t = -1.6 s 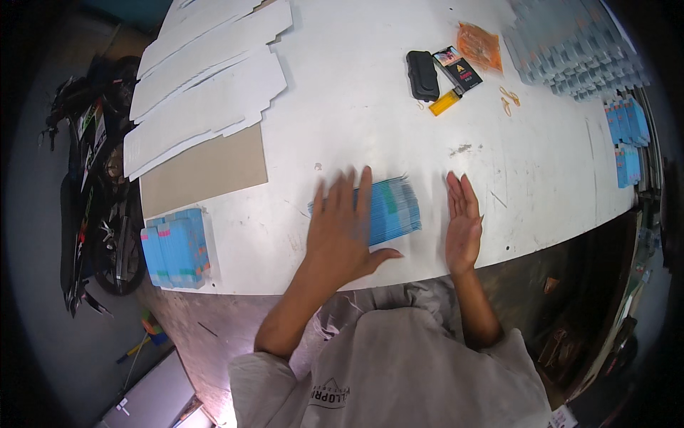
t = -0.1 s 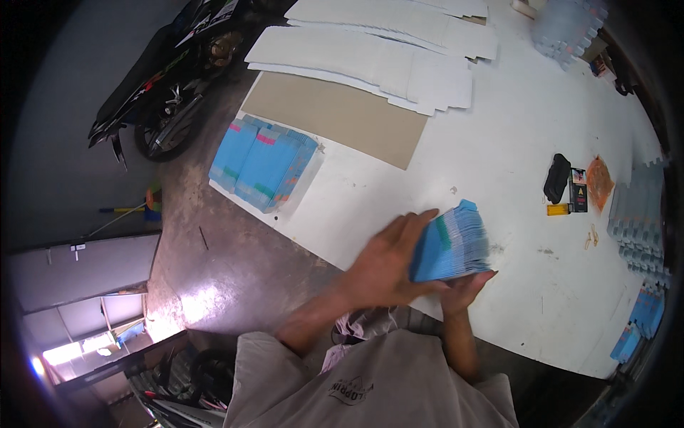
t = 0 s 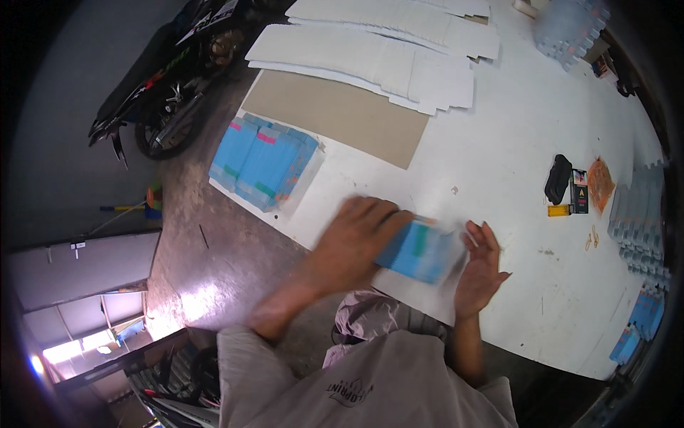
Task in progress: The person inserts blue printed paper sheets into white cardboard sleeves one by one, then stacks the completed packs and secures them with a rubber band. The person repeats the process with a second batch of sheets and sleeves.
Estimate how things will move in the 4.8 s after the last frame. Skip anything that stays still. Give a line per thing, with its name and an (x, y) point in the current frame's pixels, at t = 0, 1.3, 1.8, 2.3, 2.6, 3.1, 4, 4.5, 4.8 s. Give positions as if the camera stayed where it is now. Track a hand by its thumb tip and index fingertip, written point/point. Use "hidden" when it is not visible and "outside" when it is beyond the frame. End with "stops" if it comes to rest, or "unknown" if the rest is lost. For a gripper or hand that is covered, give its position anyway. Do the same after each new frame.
stack of folded blue cartons: (417, 248) (305, 178) (295, 192) stops
brown cardboard sheet: (341, 110) (341, 110) (341, 110) (341, 110) (341, 110) (341, 110) (347, 125) (350, 129) (372, 136)
fanned batch of white carton blanks: (361, 65) (361, 65) (361, 65) (361, 65) (361, 65) (361, 65) (375, 99) (383, 103) (412, 120)
left hand: (384, 254)/(410, 215) (321, 208)/(285, 179) (333, 225)/(293, 184) (376, 224)/(359, 195) (368, 200)/(355, 184) (374, 187)/(362, 184) (372, 188)/(360, 189) (369, 202)/(354, 194) (359, 234)/(345, 217)
right hand: (508, 273)/(481, 224) (412, 214)/(422, 194) (397, 186)/(411, 151) (408, 221)/(424, 185) (456, 87)/(469, 80) (451, 86)/(472, 71) (433, 89)/(459, 80) (453, 94)/(461, 100) (502, 140)/(503, 148)

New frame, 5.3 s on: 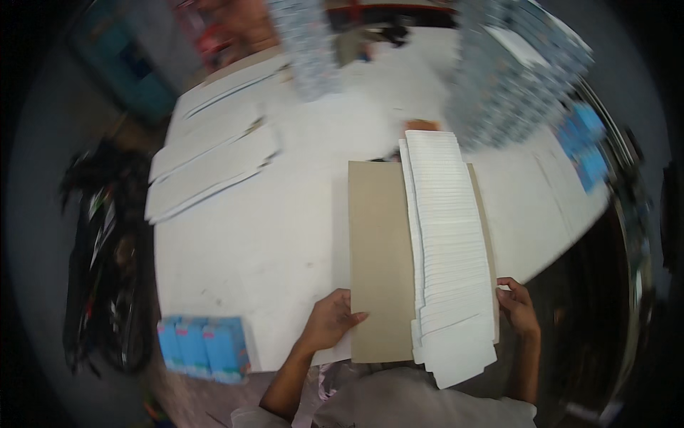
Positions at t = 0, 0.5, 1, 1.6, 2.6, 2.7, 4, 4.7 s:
brown cardboard sheet: (411, 262) (489, 248) (493, 201) (521, 146) (572, 205) (577, 201) (577, 4) (528, 4)
fanned batch of white carton blanks: (449, 255) (486, 275) (497, 249) (491, 262) stops
left hand: (366, 315)/(362, 301) (425, 242)/(429, 232) (449, 176)/(445, 162) (491, 107)/(496, 91) (436, 271)/(432, 246) (430, 297)/(428, 277) (359, 296)/(353, 285) (366, 297)/(361, 288)
right hand: (496, 292)/(492, 286) (491, 328)/(491, 321) (477, 330)/(478, 324) (488, 319)/(483, 316) (561, 309)/(570, 286) (565, 305)/(574, 283) (618, 70)/(613, 64) (566, 123)/(560, 120)

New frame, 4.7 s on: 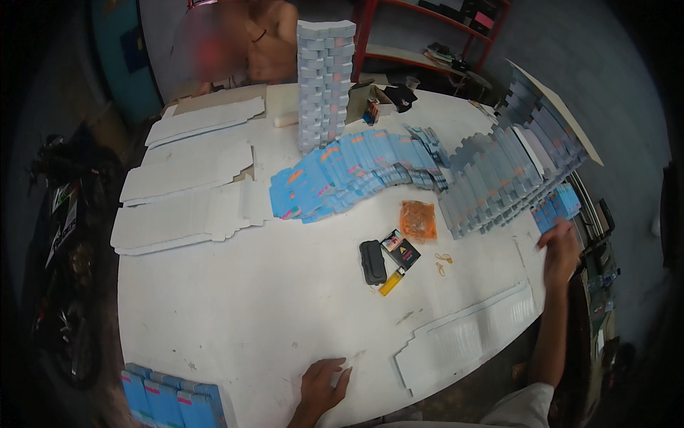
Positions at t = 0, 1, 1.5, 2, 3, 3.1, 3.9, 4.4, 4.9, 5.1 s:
blue and white carton blank: hidden hidden hidden (416, 363) (339, 373) (344, 373) (339, 386) stops
blue and white carton blank: hidden hidden hidden hidden hidden (417, 364) (361, 379) (355, 381) (358, 381) (352, 384)
blue and white carton blank: hidden hidden hidden hidden hidden hidden (418, 362) (365, 382) (372, 378) (362, 384)
blue and white carton blank: hidden hidden hidden hidden hidden hidden hidden (419, 359) (400, 363) (373, 379)
left hand: (347, 371)/(343, 362) (345, 369)/(340, 361) (347, 369)/(343, 361) (351, 375)/(349, 365) (355, 401)/(357, 367) (358, 395)/(358, 365) (365, 400)/(373, 370) (357, 393)/(374, 371) (377, 390)/(384, 367) (372, 397)/(388, 376)
right hand: (558, 227)/(551, 220) (415, 426)/(409, 406) outside/(384, 425) (413, 376)/(427, 360) (367, 384)/(370, 375) (387, 383)/(394, 371) (395, 380)/(399, 363) (377, 389)/(381, 374) (406, 369)/(411, 356) (391, 384)/(391, 372)

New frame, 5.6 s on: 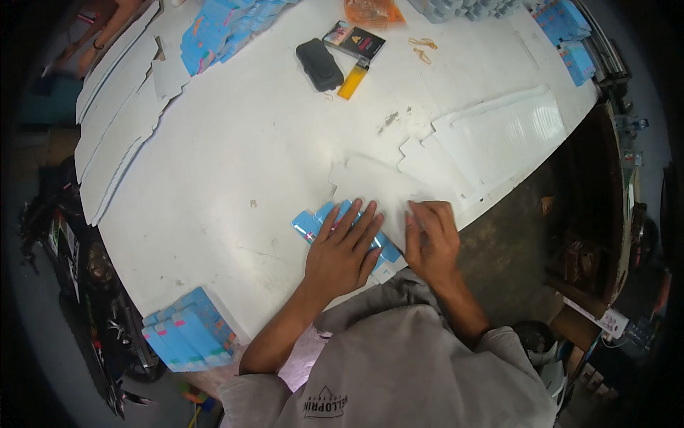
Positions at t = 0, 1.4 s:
blue and white carton blank: (326, 245) (294, 267)
blue and white carton blank: (343, 238) (307, 261)
blue and white carton blank: (356, 233) (318, 255)
blue and white carton blank: (371, 231) (327, 251)
blue and white carton blank: (387, 201) (341, 248)
left hand: (377, 250)/(377, 216) (354, 272)/(341, 232)
right hand: (409, 224)/(409, 205) (402, 241)/(392, 215)

